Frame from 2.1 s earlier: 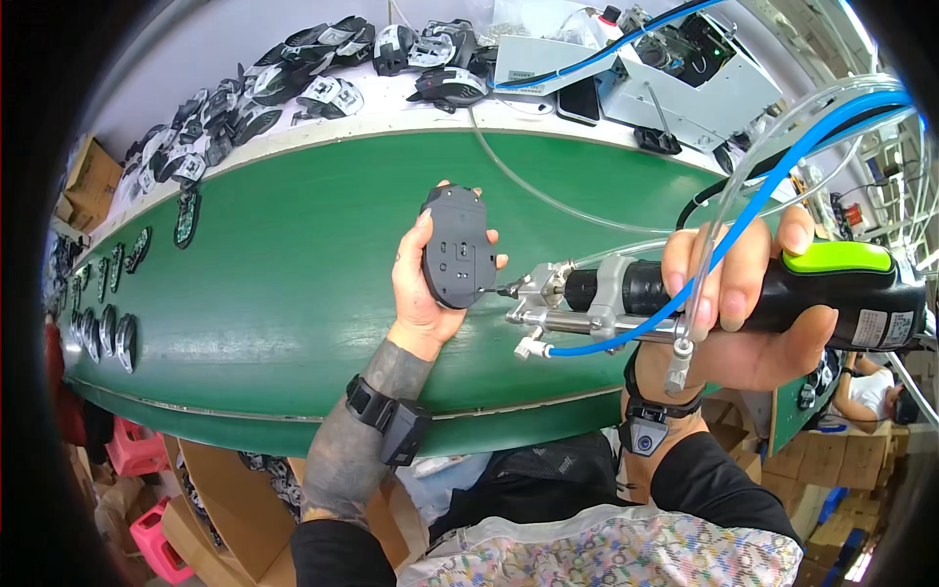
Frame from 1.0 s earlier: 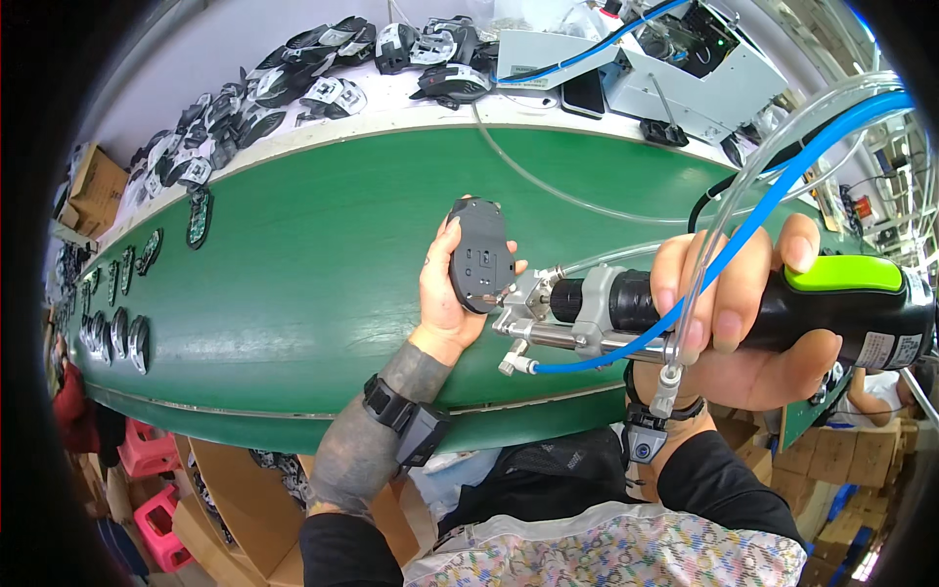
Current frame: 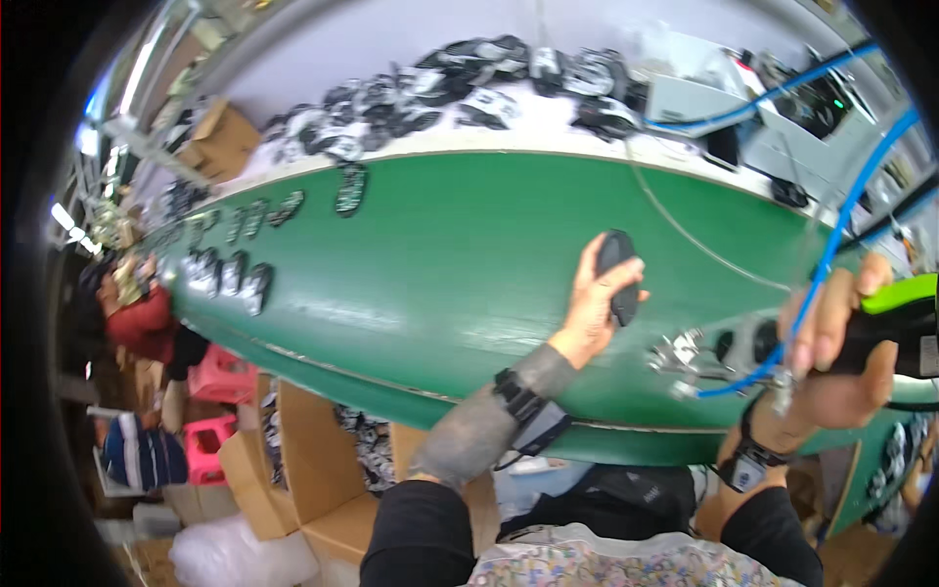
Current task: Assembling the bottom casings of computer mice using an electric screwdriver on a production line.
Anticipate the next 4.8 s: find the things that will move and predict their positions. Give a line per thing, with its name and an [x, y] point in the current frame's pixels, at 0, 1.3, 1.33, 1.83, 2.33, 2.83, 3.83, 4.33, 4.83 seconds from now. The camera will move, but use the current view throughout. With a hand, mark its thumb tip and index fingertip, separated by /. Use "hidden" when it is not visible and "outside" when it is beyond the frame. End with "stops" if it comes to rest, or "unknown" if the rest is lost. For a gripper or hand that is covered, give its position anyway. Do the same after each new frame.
black and green electric screwdriver: [848, 332] [905, 346] [904, 345] [892, 323] [879, 306] [871, 296] [866, 321] [869, 313] [872, 316]
black and silver computer mouse: [618, 276] [774, 287] [772, 288] [777, 295] stops
left hand: [633, 263]/[614, 235] [655, 316]/[661, 271] [654, 321]/[663, 275] [647, 330]/[657, 284] [647, 327]/[655, 285] [646, 330]/[657, 290] [647, 327]/[652, 302] [650, 331]/[657, 304] [650, 334]/[658, 306]
right hand: [896, 351]/[862, 269] [917, 378]/[917, 251] [916, 378]/[914, 250] [870, 346]/[887, 229] [862, 313]/[884, 218] [839, 305]/[859, 207] [831, 415]/[837, 302] stops

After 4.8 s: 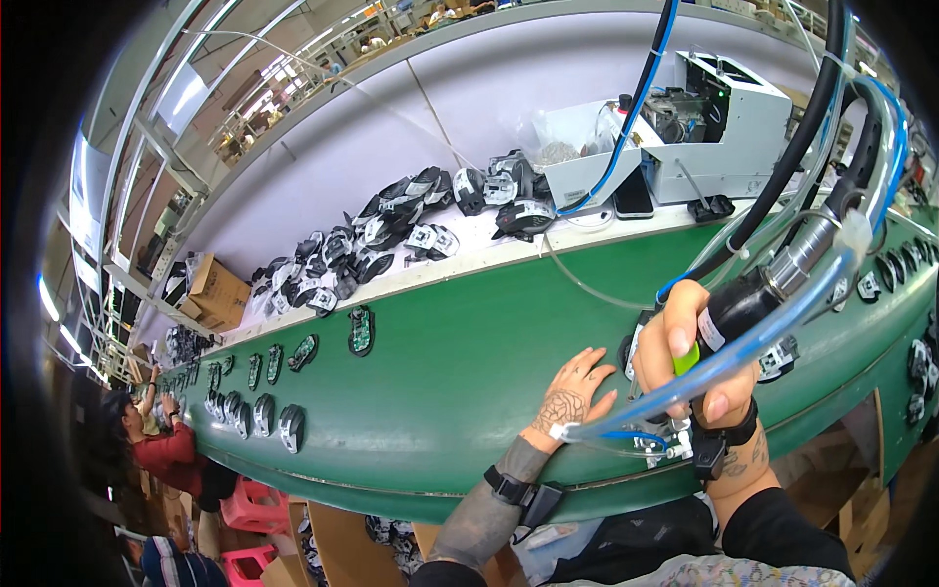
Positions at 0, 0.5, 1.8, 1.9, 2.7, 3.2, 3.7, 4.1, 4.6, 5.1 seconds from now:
black and green electric screwdriver: [722, 326] [720, 332] [732, 332] [735, 329] [712, 344] [717, 339] [717, 343] [717, 345] [716, 355] [713, 357]
black and silver mouse shell: [431, 241] [419, 246] [424, 299] [410, 298] [368, 323] [378, 322] [385, 323] [387, 323] [391, 335] [391, 335]
mouse base with green circuit board: [302, 352] [302, 352] [302, 352] [302, 352] [302, 352] [302, 352] [302, 352] [302, 352] [308, 361] [324, 374]
left hand: [610, 395]/[611, 369] [457, 252]/[442, 246] [448, 301]/[418, 282] [433, 296]/[401, 281] [392, 317]/[359, 310] [402, 321]/[368, 310] [406, 327]/[374, 311] [411, 328]/[379, 310] [345, 325]/[325, 335] [320, 391]/[301, 388]
right hand: [716, 425]/[668, 335] [717, 419]/[680, 333] [741, 403]/[698, 301] [744, 401]/[701, 299] [728, 411]/[699, 311] [737, 408]/[702, 309] [728, 413]/[705, 313] [737, 411]/[697, 309] [734, 414]/[709, 323] [744, 412]/[717, 309]

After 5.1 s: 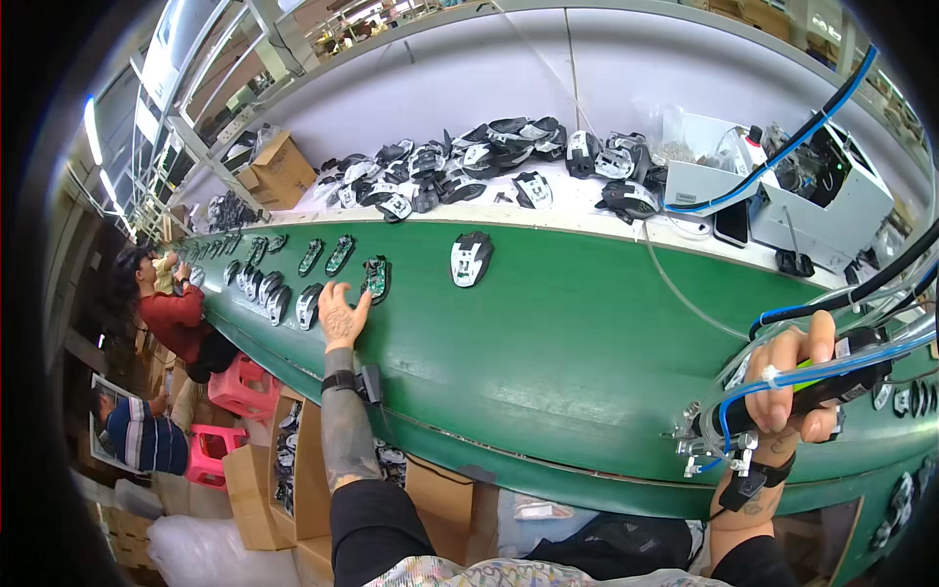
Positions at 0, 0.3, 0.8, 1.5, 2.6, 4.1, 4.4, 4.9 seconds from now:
black and green electric screwdriver: [800, 389] [809, 392] [803, 381] [789, 386] [782, 400] [804, 301] [843, 357] [821, 367]
black and silver mouse shell: [469, 258] [469, 258] [469, 258] [469, 258] [469, 258] [611, 347] [646, 363] [643, 377]
black and silver mouse shell: [347, 324] [349, 322] [383, 274] [411, 286] stops
left hand: [368, 294]/[348, 285] [362, 331]/[336, 292] [399, 266]/[374, 254] [387, 459]/[345, 472] [215, 489]/[224, 487] [592, 316]/[607, 297] [644, 355]/[655, 314] [644, 373]/[658, 332]
right hand: [805, 445]/[818, 351] [806, 447]/[817, 351] [805, 440]/[817, 342] [853, 418]/[868, 301] [835, 422]/[849, 307] [779, 294]/[784, 274] [884, 358]/[862, 305] [876, 381]/[861, 320]

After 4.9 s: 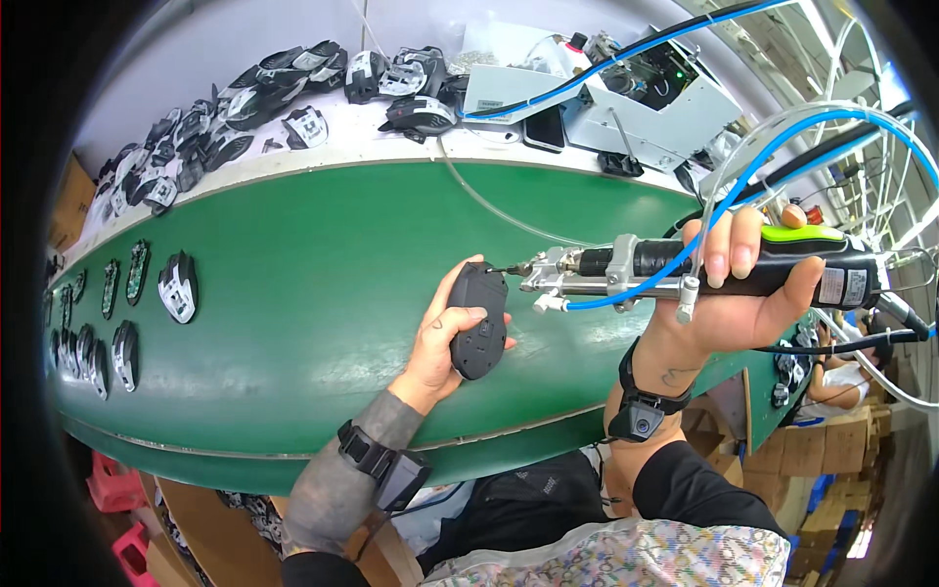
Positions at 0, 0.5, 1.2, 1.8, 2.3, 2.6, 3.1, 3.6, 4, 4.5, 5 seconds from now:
black and green electric screwdriver: [741, 267] [749, 262] [736, 262] [756, 281] [722, 297] [713, 290] [741, 311] [728, 317] [758, 291] [762, 303] [759, 280]
black and silver mouse shell: [477, 320] [470, 317] [462, 312] [422, 284] [428, 289] [428, 289] [446, 298] [445, 303] [436, 279] [440, 274] [527, 267]
left hand: [477, 315]/[480, 259] [468, 310]/[469, 256] [453, 306]/[462, 246] [414, 266]/[413, 231] [415, 275]/[419, 229] [412, 272]/[420, 227] [437, 280]/[439, 244] [432, 288]/[439, 255] [418, 250]/[425, 239] [468, 279]/[426, 233] [224, 270]/[180, 264]
right hand: [816, 277]/[792, 212] [819, 269]/[793, 201] [805, 265]/[781, 202] [834, 289]/[815, 225] [811, 306]/[768, 231] [807, 296]/[758, 215] [833, 339]/[803, 246] [820, 344]/[779, 253] [840, 324]/[790, 239] [846, 335]/[791, 245] [806, 306]/[745, 227]

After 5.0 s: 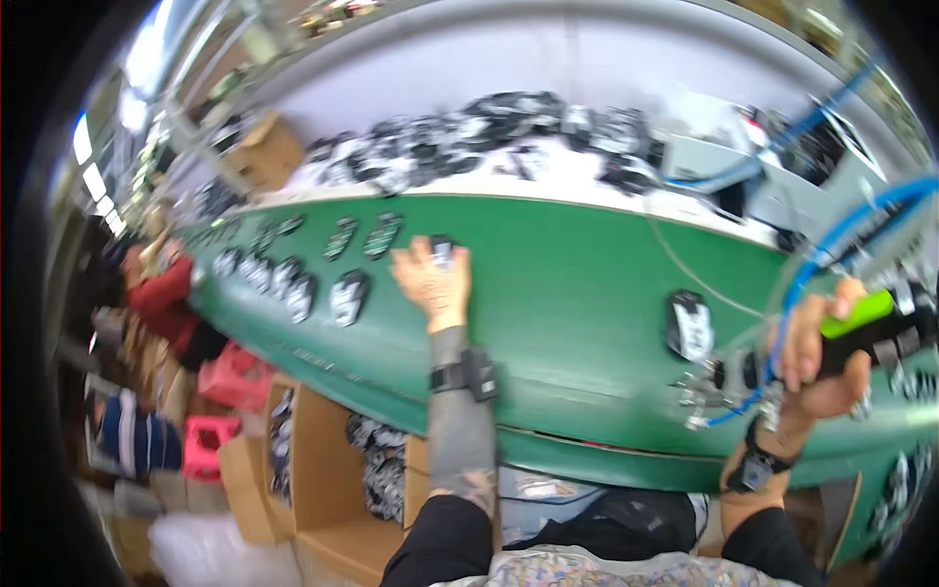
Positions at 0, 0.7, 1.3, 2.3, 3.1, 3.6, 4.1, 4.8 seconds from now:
black and green electric screwdriver: [839, 340] [835, 340] [859, 349] [860, 354] [855, 344] [838, 362] [826, 362] [837, 371]
black and silver mouse shell: [439, 260] [609, 319] [691, 324] [672, 319] [669, 318] [643, 304] [643, 313] [647, 322]
left hand: [461, 254]/[424, 238] [632, 294]/[636, 254] [637, 314]/[667, 313] [627, 307]/[651, 297] [619, 301]/[651, 293] [598, 288]/[627, 279] [601, 299]/[629, 287] [619, 306]/[641, 298]
right hand: [867, 364]/[839, 301] [899, 354]/[889, 307] [897, 379]/[894, 319] [900, 381]/[898, 316] [896, 378]/[890, 311] [875, 402]/[866, 329] [860, 403]/[845, 335] [885, 417]/[869, 333]

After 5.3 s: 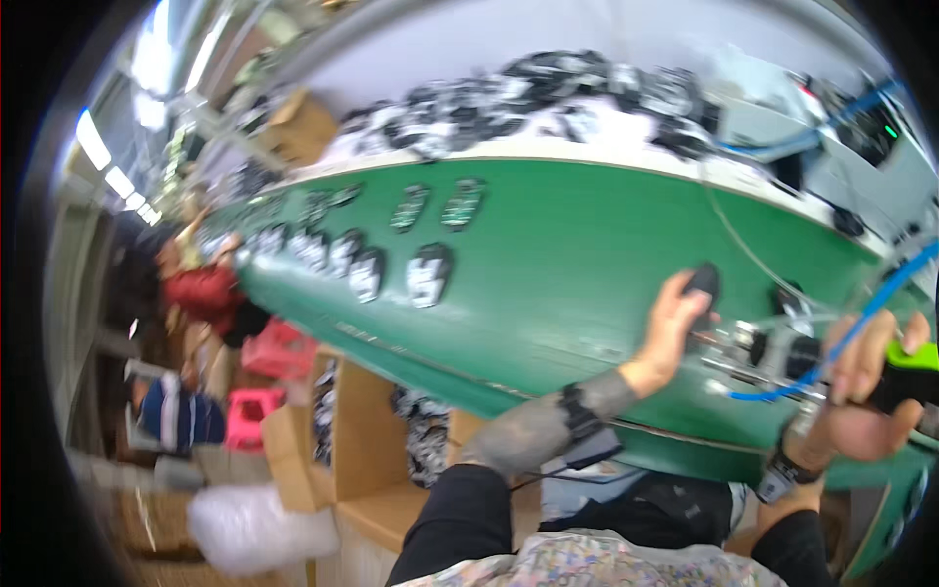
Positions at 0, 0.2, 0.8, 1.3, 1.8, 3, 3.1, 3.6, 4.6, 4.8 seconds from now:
black and green electric screwdriver: [873, 374] [876, 377] [902, 336] [898, 348] [902, 332] [892, 321] [892, 322] [889, 325] [906, 333] [923, 349]
black and silver mouse shell: [700, 301] [738, 316] stops
black and silver mouse shell: [427, 274] [427, 274] [435, 268] [465, 203] [461, 209] [481, 201] [479, 203] [496, 206] [654, 250] [688, 281]
black and silver mouse shell: [367, 273] [367, 273] [367, 273] [367, 273] [376, 272] [426, 217] stops
left hand: [695, 294]/[697, 273] [698, 292]/[697, 265] [459, 275]/[421, 254] [481, 209]/[452, 185] [390, 269]/[357, 262] [482, 203]/[463, 178] [492, 212]/[474, 183] [514, 216]/[505, 182] [642, 222]/[655, 214] [685, 257]/[694, 253]
right hand: [910, 426]/[906, 334] [930, 408]/[912, 334] [912, 360]/[885, 302] [901, 384]/[879, 318] [908, 364]/[883, 301] [896, 357]/[872, 295] [895, 355]/[870, 295] [891, 333]/[874, 288] [917, 318]/[904, 287] [935, 350]/[926, 308]

